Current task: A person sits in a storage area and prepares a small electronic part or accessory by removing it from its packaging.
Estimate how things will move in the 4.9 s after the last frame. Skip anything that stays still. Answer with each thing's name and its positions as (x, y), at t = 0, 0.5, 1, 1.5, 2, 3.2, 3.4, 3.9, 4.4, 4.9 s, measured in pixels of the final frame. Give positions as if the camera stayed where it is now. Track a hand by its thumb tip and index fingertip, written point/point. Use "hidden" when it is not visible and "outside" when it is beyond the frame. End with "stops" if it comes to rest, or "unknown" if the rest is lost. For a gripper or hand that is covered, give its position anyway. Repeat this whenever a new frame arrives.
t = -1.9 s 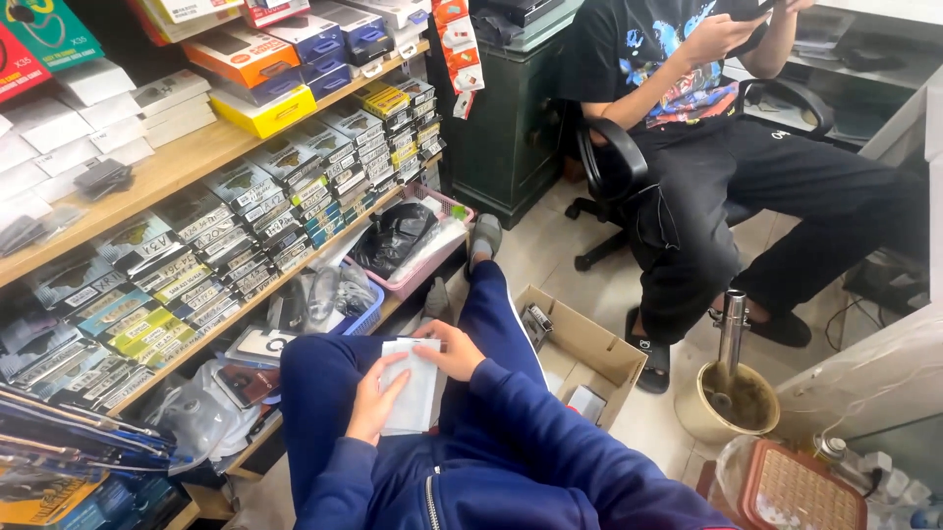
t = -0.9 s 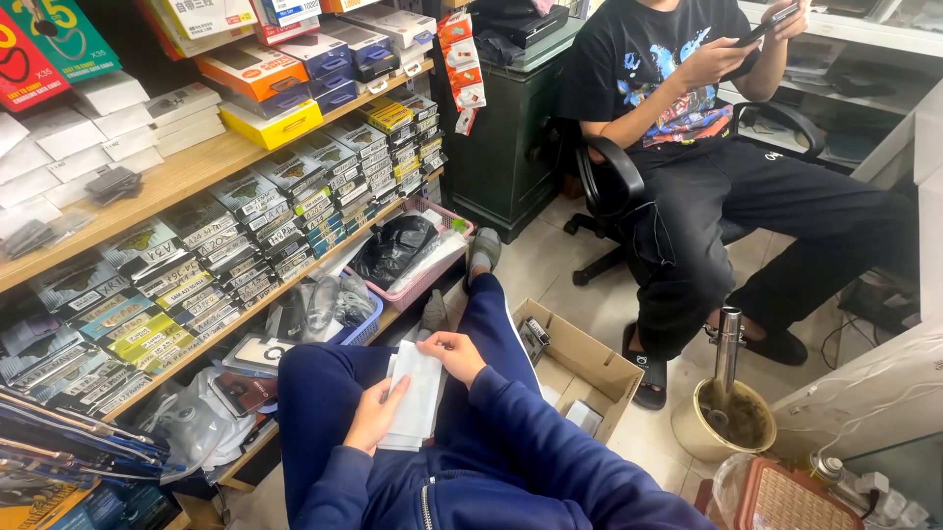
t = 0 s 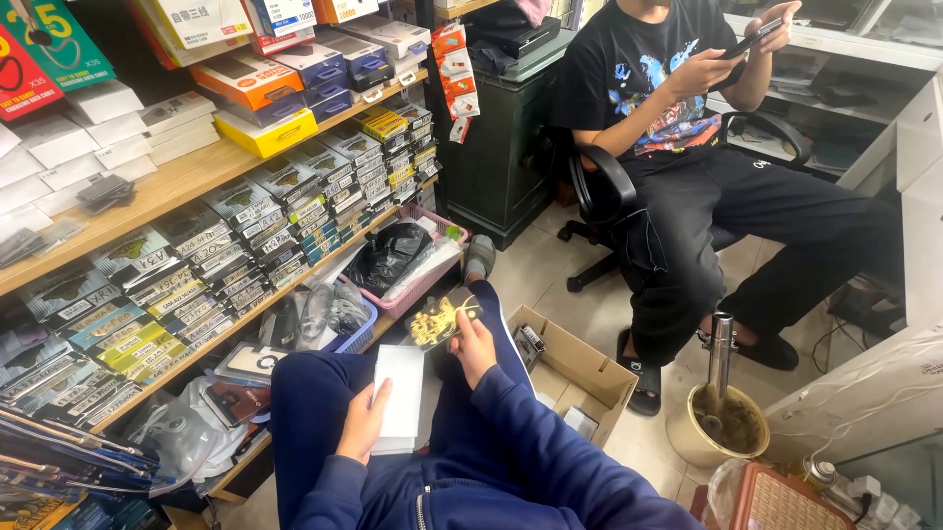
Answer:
black phone panel with ornate gold figure: (443, 319) (413, 354) (412, 347) (415, 345) (410, 353) (402, 349) (393, 349) (390, 347) (414, 345) (412, 355)
right hand: (461, 310)/(452, 322) (424, 338)/(438, 306) (398, 373)/(379, 363) (397, 379)/(377, 371) (414, 345)/(415, 315) (418, 341)/(426, 310) (398, 376)/(379, 364) (409, 348)/(395, 342) (394, 383)/(374, 372) (415, 346)/(410, 320)

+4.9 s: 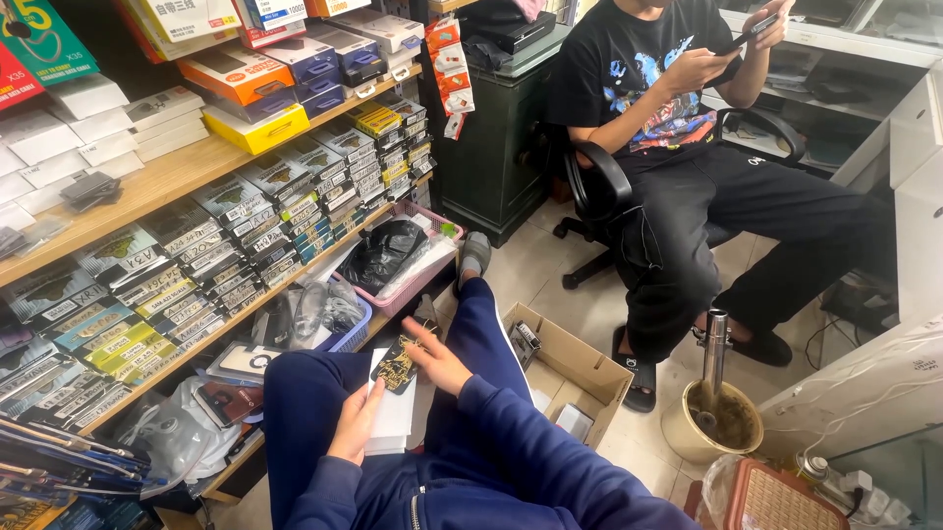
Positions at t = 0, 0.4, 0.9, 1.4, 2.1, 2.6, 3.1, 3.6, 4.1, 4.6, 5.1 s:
black phone panel with ornate gold figure: (405, 355) (404, 353) (405, 348) (403, 344) (380, 345) (400, 354) (402, 355) (409, 348) (415, 344) (410, 340) (408, 348)
left hand: (382, 382)/(395, 377) (383, 380)/(396, 376) (380, 380)/(394, 377) (373, 379)/(387, 374) (363, 377)/(377, 379) (379, 381)/(392, 375) (381, 381)/(393, 376) (395, 384)/(404, 382) (382, 381)/(394, 386) (390, 385)/(403, 390) (390, 384)/(399, 386)
right hand: (408, 346)/(403, 320) (406, 355)/(395, 329) (395, 364)/(378, 349) (388, 382)/(369, 374) (389, 381)/(373, 389) (402, 355)/(398, 327) (419, 336)/(429, 306) (414, 342)/(408, 339) (419, 336)/(416, 337) (414, 338)/(410, 338) (410, 346)/(408, 337)

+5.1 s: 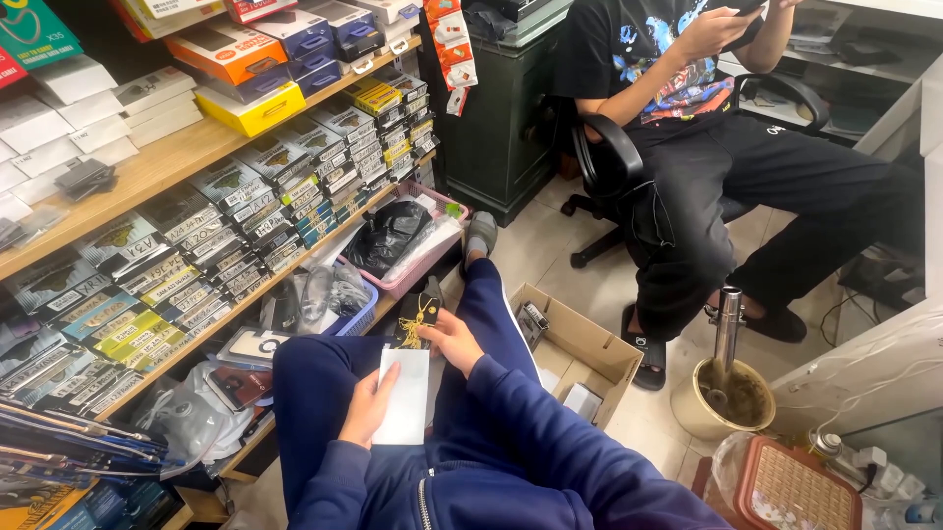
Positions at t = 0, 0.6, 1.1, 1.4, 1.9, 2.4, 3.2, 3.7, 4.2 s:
white paper sleeve: (402, 396) (397, 391) (444, 313) (565, 306) (574, 412) (577, 410) (586, 404) stops
white paper sleeve: hidden hidden (396, 390) (398, 393) (399, 394) (397, 394) (408, 369) stops
left hand: (398, 367)/(408, 368) (389, 361)/(404, 370) (392, 368)/(402, 360) (401, 381)/(403, 361) (404, 382)/(406, 365) (397, 383)/(389, 349) (393, 366)/(388, 347) (400, 368)/(410, 369) (398, 368)/(409, 365)
right hand: (417, 328)/(415, 319) (403, 348)/(401, 350) (471, 289)/(470, 284) (595, 299)/(597, 299) (588, 403)/(584, 394) (551, 344)/(557, 333) (422, 329)/(423, 328) (415, 331)/(417, 343) (425, 315)/(433, 332)

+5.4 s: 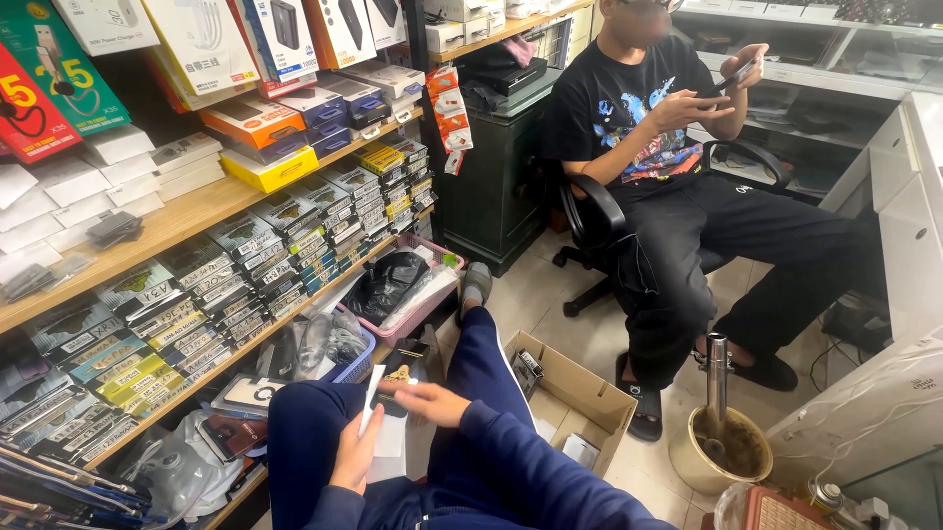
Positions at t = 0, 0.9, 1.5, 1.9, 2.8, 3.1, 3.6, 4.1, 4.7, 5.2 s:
right hand: (397, 396)/(379, 386) (403, 380)/(393, 364) (407, 374)/(400, 354) (392, 411)/(372, 397) (413, 364)/(408, 348) (393, 401)/(380, 386) (412, 367)/(409, 347) (389, 401)/(377, 396) (394, 404)/(375, 401) (395, 400)/(377, 391)

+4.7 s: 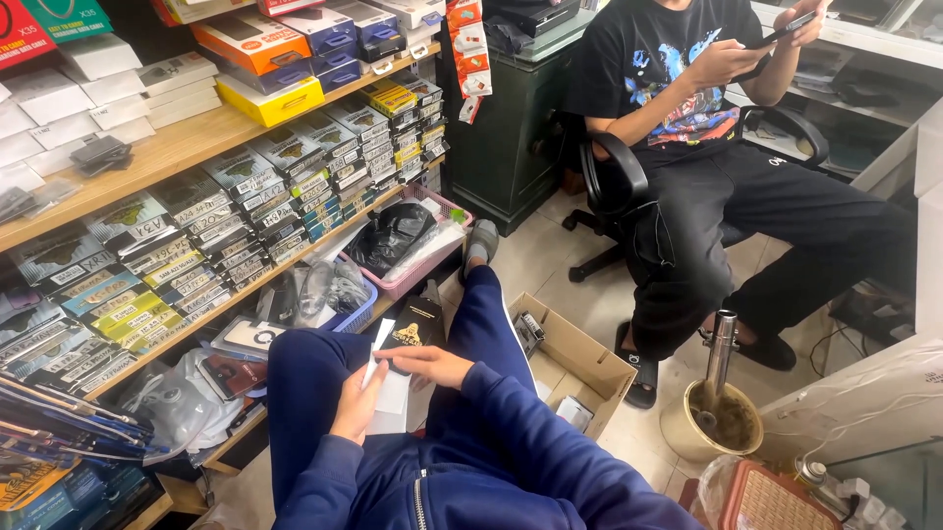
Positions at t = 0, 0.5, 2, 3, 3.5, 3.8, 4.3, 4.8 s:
black phone panel with small gold emblem: (410, 334) (402, 332) (388, 325) (413, 342) (410, 341) (404, 336) (395, 333) (391, 330)
right hand: (395, 360)/(375, 356) (396, 357)/(378, 346) (394, 365)/(378, 369) (425, 323)/(433, 295) (424, 321)/(424, 299) (389, 368)/(376, 355) (404, 339)/(396, 318) (403, 338)/(393, 336)

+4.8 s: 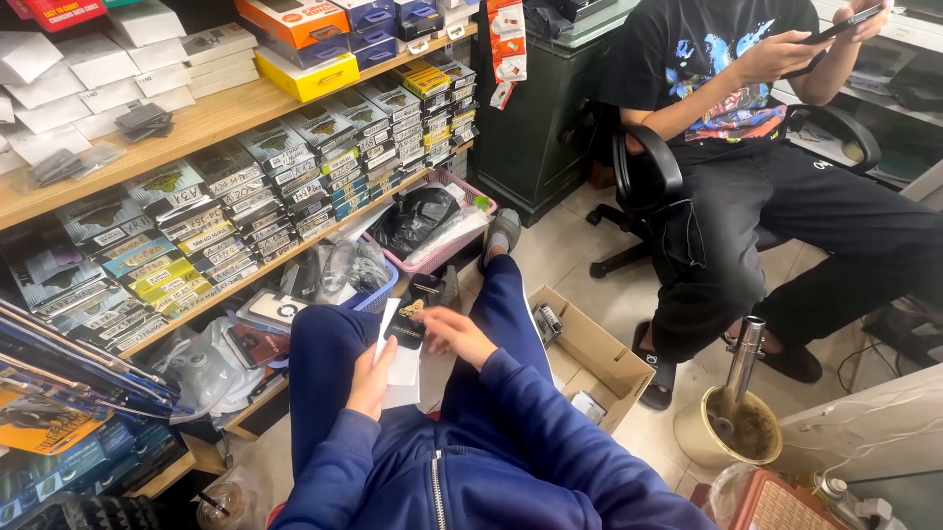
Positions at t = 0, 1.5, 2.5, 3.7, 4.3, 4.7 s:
white paper sleeve: (385, 333) (402, 336) (412, 362) (423, 364) (418, 358) (556, 292)
black phone panel with small gold emblem: (414, 311) (434, 323) (449, 304) (439, 314) hidden hidden
stack of white sleeves: (402, 375) (410, 385) (406, 404) hidden (402, 390) (415, 372)
right hand: (425, 319)/(415, 316) (444, 303)/(449, 279) (456, 296)/(461, 299) (450, 305)/(452, 289) (429, 328)/(430, 310) (585, 286)/(589, 283)

